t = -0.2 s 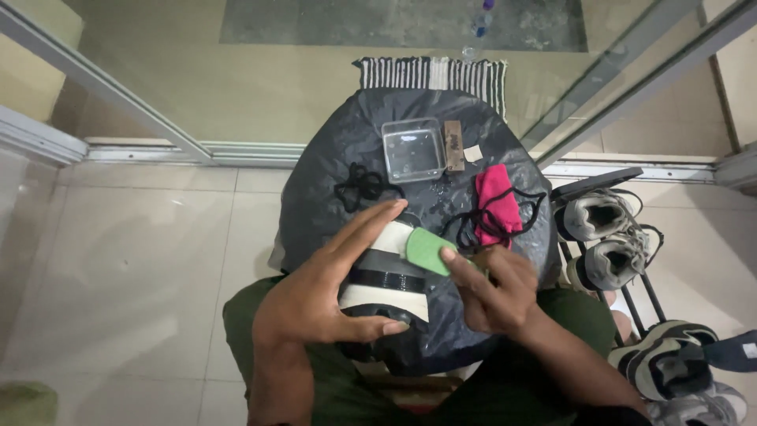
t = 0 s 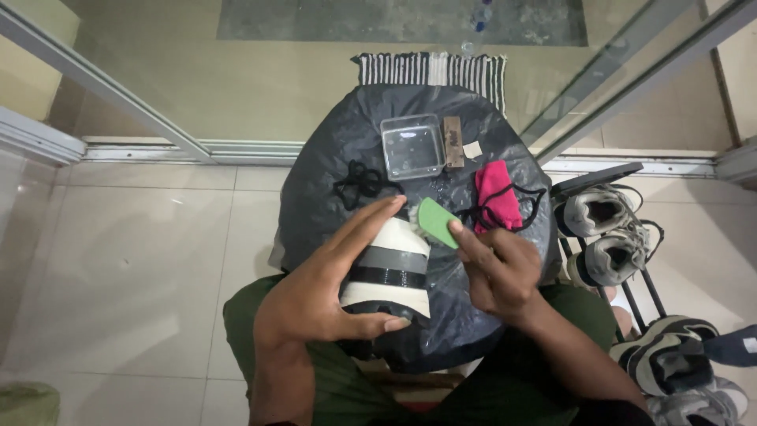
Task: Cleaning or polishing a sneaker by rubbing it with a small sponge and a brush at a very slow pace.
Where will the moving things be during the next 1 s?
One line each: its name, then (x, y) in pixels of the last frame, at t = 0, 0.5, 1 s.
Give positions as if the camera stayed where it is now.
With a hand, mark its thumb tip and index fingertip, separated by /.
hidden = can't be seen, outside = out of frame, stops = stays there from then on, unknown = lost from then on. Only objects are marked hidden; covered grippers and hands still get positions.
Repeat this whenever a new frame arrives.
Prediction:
green scrub brush: (438, 224) (434, 240) (432, 238)
left hand: (402, 325)/(400, 203) (402, 329)/(402, 206) (389, 321)/(384, 200)
right hand: (465, 240)/(461, 228) (457, 254)/(452, 242) (461, 252)/(452, 238)

